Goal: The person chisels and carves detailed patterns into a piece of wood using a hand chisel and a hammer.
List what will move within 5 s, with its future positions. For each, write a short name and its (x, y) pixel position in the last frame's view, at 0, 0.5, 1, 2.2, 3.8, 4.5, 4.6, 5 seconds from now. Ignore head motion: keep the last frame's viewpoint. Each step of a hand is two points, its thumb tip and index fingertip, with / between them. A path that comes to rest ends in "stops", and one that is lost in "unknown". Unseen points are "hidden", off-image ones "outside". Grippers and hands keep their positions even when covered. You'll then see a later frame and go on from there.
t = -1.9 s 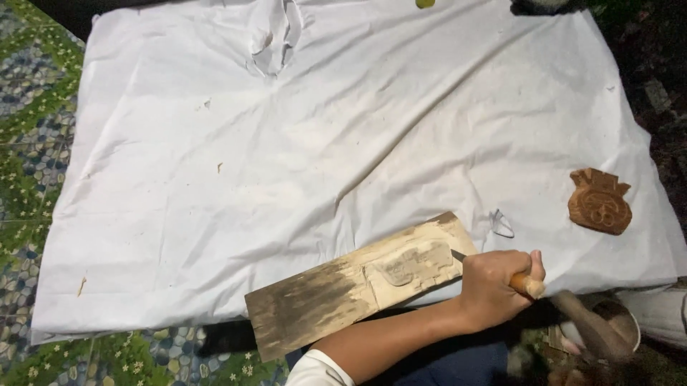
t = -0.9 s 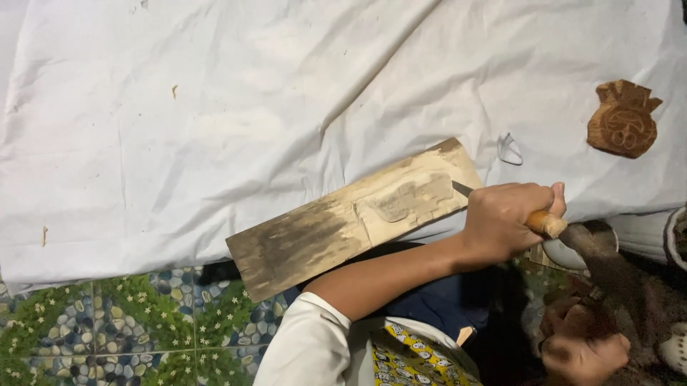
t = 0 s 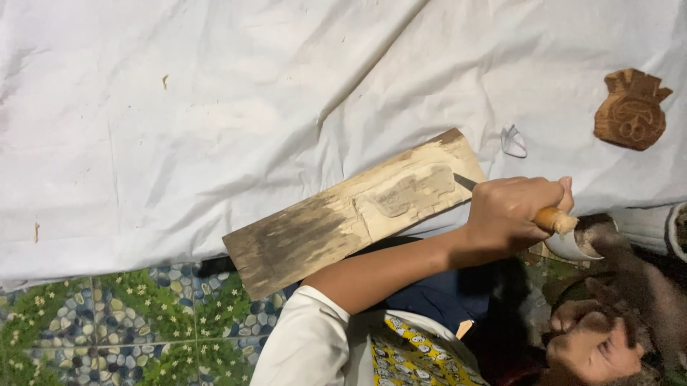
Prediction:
wooden-handled chisel: (541, 217) (540, 215) (534, 212) (537, 206) (532, 205) (537, 210) stops
right hand: (599, 311)/(584, 292) (563, 322)/(581, 300) (566, 325)/(581, 341) (581, 310)/(569, 333) (571, 316)/(569, 332) (572, 321)/(579, 328) (592, 322)/(590, 327) (589, 305)/(574, 307)

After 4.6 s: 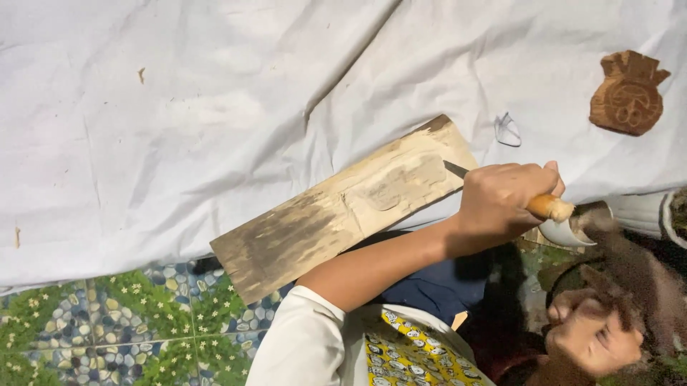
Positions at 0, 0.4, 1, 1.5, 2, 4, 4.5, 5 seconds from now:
wooden-handled chisel: (536, 204) (533, 203) (536, 200) (532, 197) (533, 196) (526, 184) stops
metal hammer: (631, 263) (623, 263) (632, 258) (641, 251) (623, 244) (593, 214) (599, 218) (596, 207)
left hand: (559, 177)/(545, 197) (554, 173)/(544, 190) (560, 177)/(543, 189) (563, 181)/(540, 187) (561, 177)/(543, 185) (555, 166)/(536, 180) (548, 165)/(533, 176) (559, 164)/(537, 175)
right hand: (585, 310)/(583, 315) (583, 295)/(568, 298) (586, 303)/(592, 283) (578, 301)/(596, 302) (600, 289)/(576, 294) (548, 270)/(568, 245) (572, 276)/(568, 206) (583, 234)/(574, 232)

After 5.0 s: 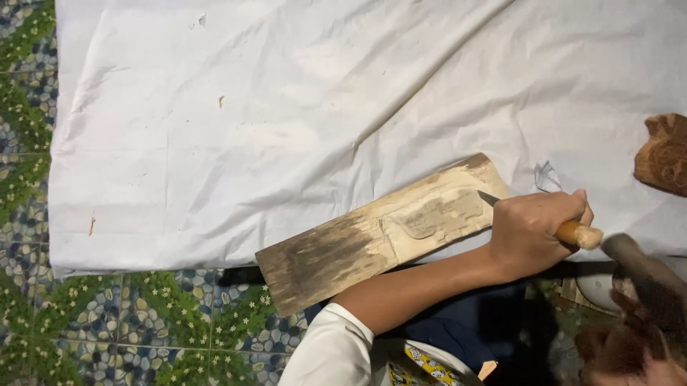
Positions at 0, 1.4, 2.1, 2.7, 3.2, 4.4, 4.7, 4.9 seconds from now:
wooden-handled chisel: (565, 231) (567, 231) (576, 233) (583, 234) (574, 229) stops
metal hammer: (651, 282) (644, 279) (663, 286) (685, 287) (683, 282) (674, 255) (674, 258) (676, 251)
left hand: (596, 215)/(574, 223) (605, 218)/(574, 228) (610, 220)/(582, 229) (607, 230)/(596, 229) (599, 205)/(576, 219) (595, 198)/(574, 221) stops
right hand: (636, 310)/(626, 306) (638, 328)/(607, 298) (655, 338)/(626, 307) (661, 332)/(632, 347) (679, 342)/(654, 328) (679, 321)/(660, 295) outside/(669, 317) outside/(665, 297)

